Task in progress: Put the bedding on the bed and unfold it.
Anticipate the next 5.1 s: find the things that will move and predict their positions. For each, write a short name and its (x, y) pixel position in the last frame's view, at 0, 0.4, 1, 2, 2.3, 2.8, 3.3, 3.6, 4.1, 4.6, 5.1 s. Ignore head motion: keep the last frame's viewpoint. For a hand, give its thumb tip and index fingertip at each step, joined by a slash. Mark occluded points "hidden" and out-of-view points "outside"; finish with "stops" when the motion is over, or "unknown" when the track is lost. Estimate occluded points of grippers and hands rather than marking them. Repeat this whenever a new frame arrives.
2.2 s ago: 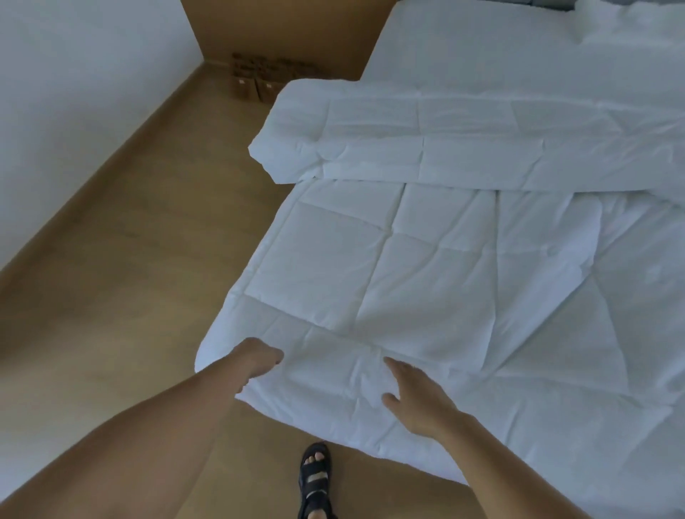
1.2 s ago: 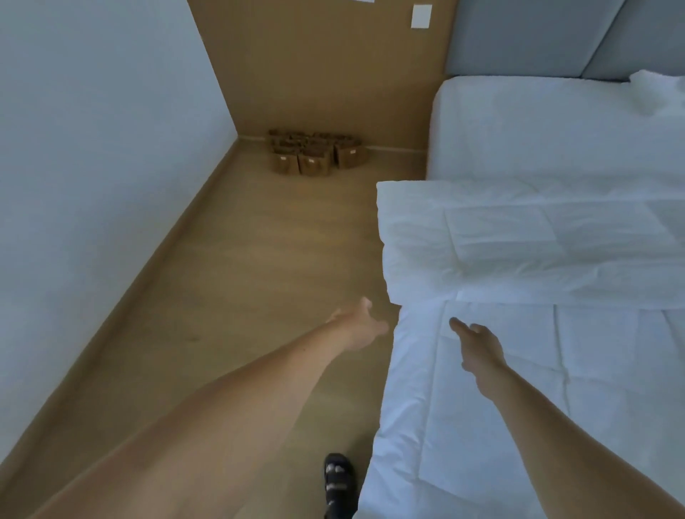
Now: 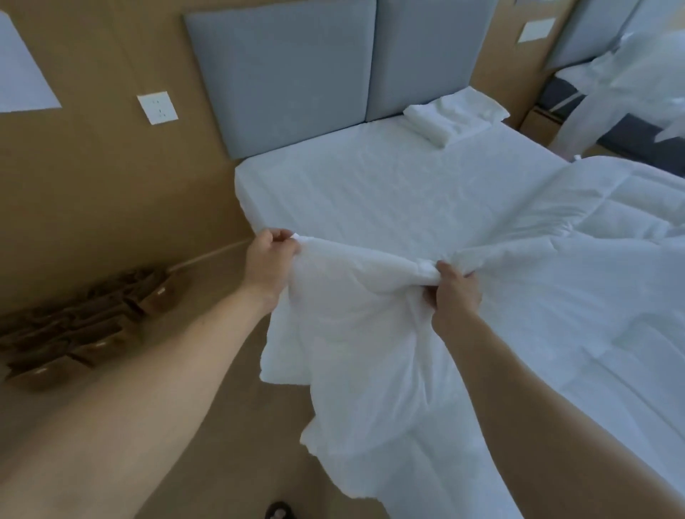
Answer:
white quilted duvet: (524, 332) (545, 364) (587, 397) (520, 290) (482, 250) (422, 211) (468, 247) (494, 265) (553, 354) stops
left hand: (293, 244)/(294, 244) (313, 306)/(310, 318) (356, 374)/(349, 360) (332, 113)/(321, 120) (298, 78)/(292, 86) (266, 90)/(261, 90) (290, 137)/(307, 140) (298, 164)/(316, 171) (339, 249)/(358, 250) (377, 270)/(393, 259) outside
right hand: (437, 263)/(444, 260) (431, 374)/(438, 379) (483, 346)/(514, 359) (418, 248)/(432, 245) (370, 193)/(378, 188) (289, 171)/(311, 176) (319, 119)/(321, 140) (348, 157)/(346, 158) (395, 281)/(398, 287) (394, 325)/(416, 335) outside

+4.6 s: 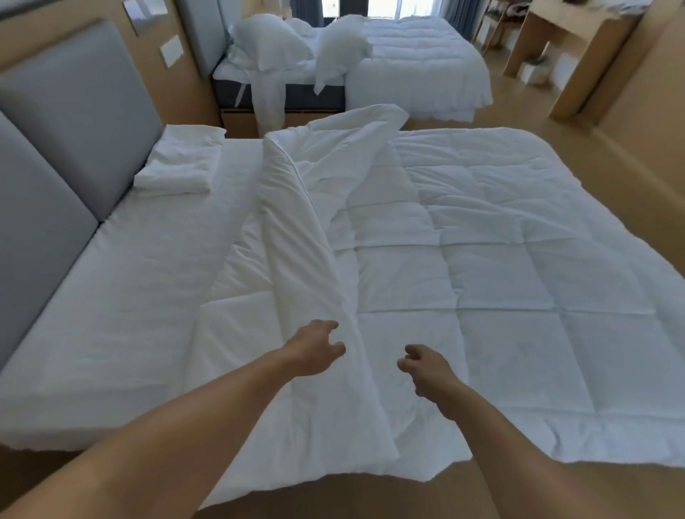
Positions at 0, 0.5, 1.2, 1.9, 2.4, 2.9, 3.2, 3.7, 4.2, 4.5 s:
left hand: (343, 343)/(333, 320) outside/(665, 296) outside outside outside outside/(665, 78) (626, 62)/(608, 65) (544, 42)/(530, 45) (474, 43)/(462, 49) (437, 41)/(426, 49)
right hand: (400, 362)/(408, 349) outside outside outside outside outside (636, 65)/(624, 62) (557, 39)/(544, 37) (477, 33)/(464, 33) (436, 32)/(422, 32)

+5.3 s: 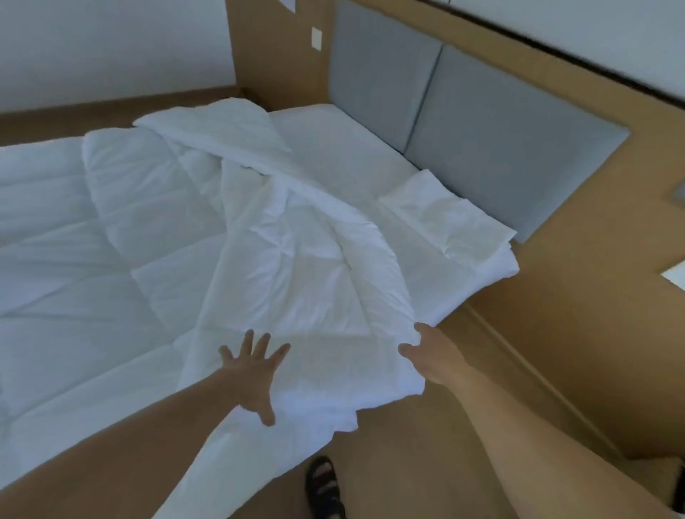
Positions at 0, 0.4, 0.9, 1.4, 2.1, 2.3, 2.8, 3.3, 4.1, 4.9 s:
white quilted duvet: (182, 257) (182, 257) (174, 301) (248, 256) (291, 250) (267, 263) (197, 302) (159, 315) (183, 315) (194, 307)
left hand: (270, 421)/(284, 339) (274, 388)/(276, 356) (341, 350)/(332, 336) (452, 277)/(442, 269) (482, 219)/(463, 227) (468, 187)/(464, 203) (429, 247)/(418, 257) (343, 373)/(330, 372) (366, 391)/(329, 382) (305, 378)/(304, 387)
right hand: (398, 342)/(415, 325) (388, 314)/(397, 299) (402, 303)/(406, 306) (469, 195)/(472, 195) (492, 151)/(491, 151) (471, 185)/(462, 185) (413, 261)/(405, 263) (386, 292)/(382, 283) (416, 326)/(420, 299) (430, 299)/(436, 307)

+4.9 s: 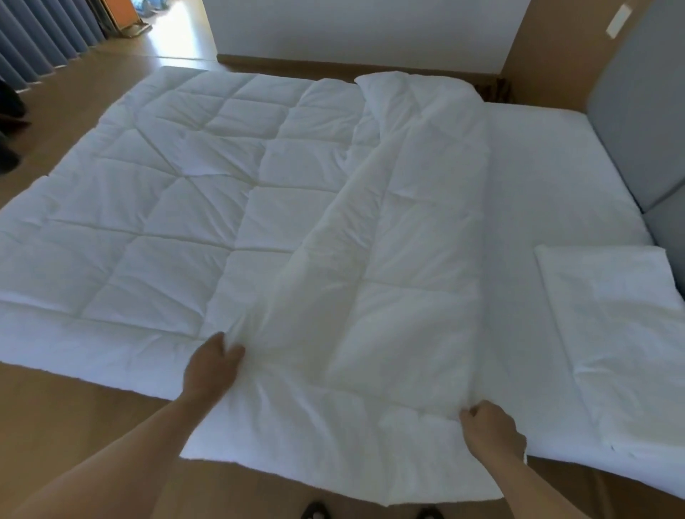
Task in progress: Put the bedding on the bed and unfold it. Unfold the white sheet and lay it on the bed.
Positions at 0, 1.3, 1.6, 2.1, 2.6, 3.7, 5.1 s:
white quilted duvet: (268, 235) (366, 195) stops
white sheet: (619, 342) (619, 342) (623, 353) (664, 337) (628, 338) (593, 344) (565, 343)
left hand: (239, 346)/(233, 352) (589, 336)/(564, 307) (630, 351)/(602, 328) outside/(649, 303) (543, 289)/(543, 292) (604, 319)/(593, 320) (498, 338)/(482, 332)
right hand: (469, 405)/(470, 421) outside outside (667, 340)/(678, 332) (577, 354)/(564, 327) (659, 307)/outside (546, 296)/(554, 270)

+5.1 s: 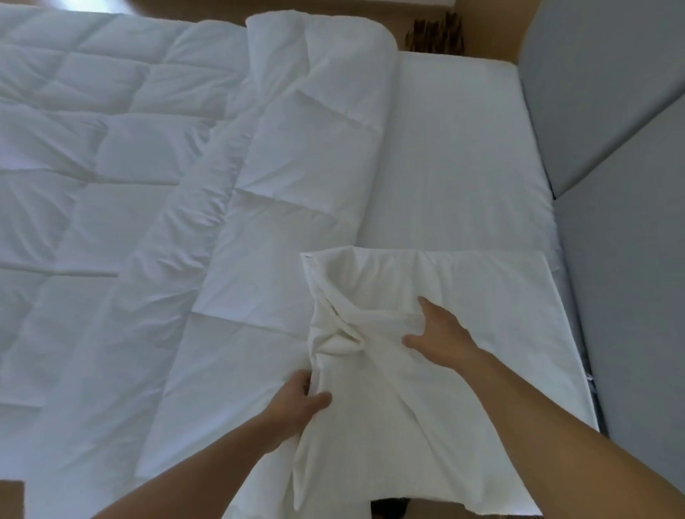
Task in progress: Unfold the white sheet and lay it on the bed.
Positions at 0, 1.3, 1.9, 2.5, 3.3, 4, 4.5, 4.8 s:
white sheet: (433, 375) (446, 390) (450, 387) (477, 384) (481, 207) (432, 221) (410, 268) (408, 284)
left hand: (330, 397)/(322, 383) (346, 419)/(353, 435) (390, 458)/(377, 439) (406, 285)/(401, 269) (418, 45)/(430, 57) (382, 269)/(371, 241) (374, 358)/(367, 352) (363, 401)/(360, 402)
right hand: (399, 335)/(422, 294) (339, 472)/(346, 423) (500, 486)/(517, 496) (618, 387)/(620, 377) (639, 114)/(636, 110) (484, 283)/(494, 260) (482, 334)/(477, 327) (530, 418)/(522, 423)

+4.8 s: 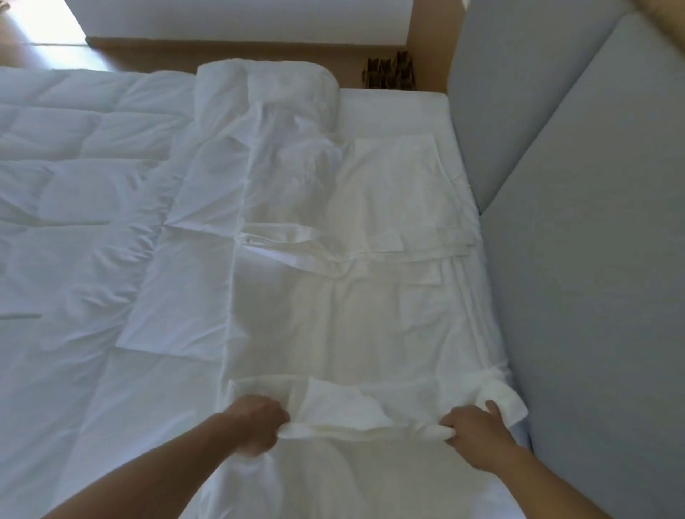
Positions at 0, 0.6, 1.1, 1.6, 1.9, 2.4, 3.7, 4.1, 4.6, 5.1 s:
white sheet: (353, 305) (348, 293) (348, 293) (348, 244) (353, 218) (365, 109) (351, 303) (357, 358) (372, 448) outside
left hand: (272, 426)/(275, 427) (278, 481)/(284, 446) (298, 232)/(283, 257) (288, 237)/(285, 239) (297, 206)/(298, 208) (307, 7)/(312, 27) (276, 512)/(313, 434) outside outside outside
right hand: (447, 432)/(440, 437) (451, 508)/(446, 472) (423, 264)/(425, 287) (405, 237)/(406, 241) (402, 226)/(401, 241) (455, 52)/(453, 54) (401, 518)/(402, 437) (459, 512)/outside outside outside

